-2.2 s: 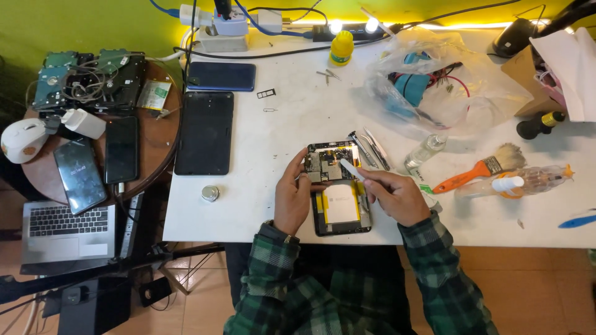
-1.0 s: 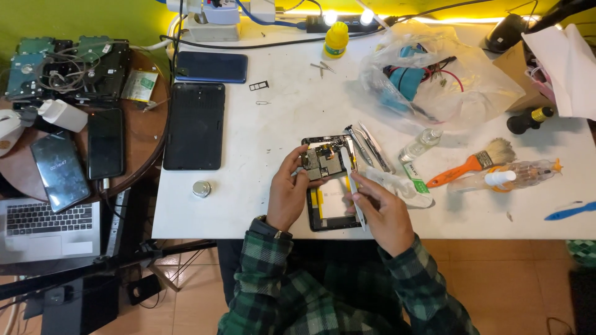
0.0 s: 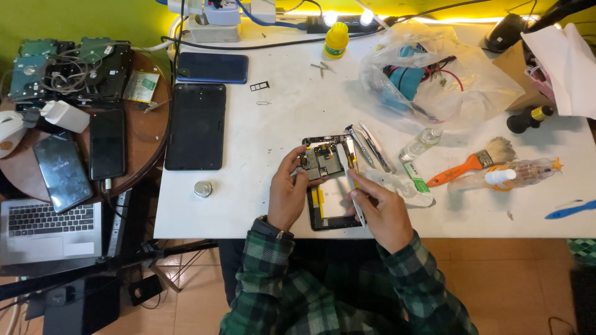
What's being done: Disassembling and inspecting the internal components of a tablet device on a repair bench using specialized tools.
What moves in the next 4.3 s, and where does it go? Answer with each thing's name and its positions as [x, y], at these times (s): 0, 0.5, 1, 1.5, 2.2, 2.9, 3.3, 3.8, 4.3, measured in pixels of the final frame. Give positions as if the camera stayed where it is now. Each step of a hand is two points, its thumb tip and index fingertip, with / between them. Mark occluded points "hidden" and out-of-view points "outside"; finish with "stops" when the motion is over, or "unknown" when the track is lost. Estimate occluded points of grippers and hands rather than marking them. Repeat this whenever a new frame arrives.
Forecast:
white toothbrush: [353, 184] [353, 183] [359, 197] [353, 181] [348, 184] [353, 176] [353, 190] [354, 195] [349, 172]
right hand: [357, 193]/[351, 170] [356, 188]/[350, 166] [364, 207]/[357, 185] [354, 189]/[350, 167] [351, 192]/[346, 170] [354, 181]/[352, 158] [357, 198]/[353, 175] [359, 206]/[353, 183] [352, 179]/[348, 155]

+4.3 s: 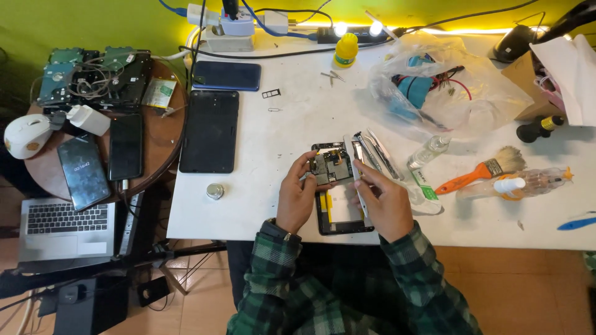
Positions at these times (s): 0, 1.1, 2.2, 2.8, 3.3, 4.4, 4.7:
white toothbrush: [357, 177] [338, 201] [336, 192] [339, 194] [341, 195] [348, 202] [347, 200]
right hand: [360, 184]/[356, 160] [341, 209]/[336, 189] [342, 201]/[337, 182] [348, 201]/[340, 184] [349, 201]/[335, 184] [359, 207]/[345, 190] [360, 203]/[346, 189]

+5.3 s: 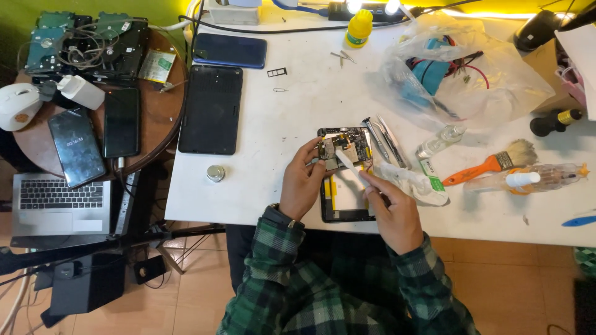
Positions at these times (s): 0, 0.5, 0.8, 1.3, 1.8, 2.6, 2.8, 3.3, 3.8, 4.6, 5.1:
white toothbrush: [360, 180] [355, 179] [349, 172] [358, 169] [359, 193] [354, 181] [354, 186] [379, 188] [377, 167] [383, 193] [383, 200]
crumpled white tissue: [402, 182] [402, 182] [402, 182] [402, 182] [402, 182] [402, 182] [402, 182] [408, 184] [411, 171] stops
right hand: [373, 189]/[362, 171] [364, 192]/[353, 164] [358, 183]/[344, 157] [371, 183]/[355, 158] [368, 207]/[355, 176] [361, 200]/[347, 162] [362, 205]/[347, 169] [390, 207]/[378, 172] [386, 186]/[374, 149] [396, 205]/[382, 184] [393, 206]/[381, 187]

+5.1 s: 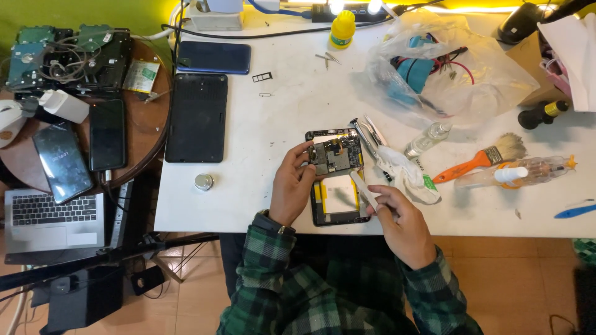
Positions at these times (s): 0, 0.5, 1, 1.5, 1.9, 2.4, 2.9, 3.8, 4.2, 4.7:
white toothbrush: [373, 201] [364, 200] [360, 179] [363, 201] [357, 178] [361, 193] [365, 198] [366, 203] [363, 179] [360, 180]
right hand: [383, 207]/[370, 188] [371, 205]/[363, 172] [366, 182]/[362, 147] [370, 205]/[364, 171] [365, 181]/[358, 147] [367, 195]/[356, 162] [373, 201]/[359, 166] [372, 208]/[361, 175] [369, 183]/[366, 149] [366, 183]/[362, 149]

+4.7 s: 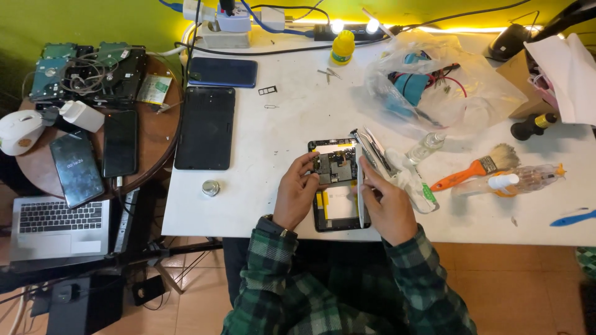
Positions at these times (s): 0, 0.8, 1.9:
white toothbrush: [360, 186] [359, 181] [363, 216]
right hand: [365, 190]/[362, 157] [364, 187]/[358, 153] [370, 218]/[362, 185]

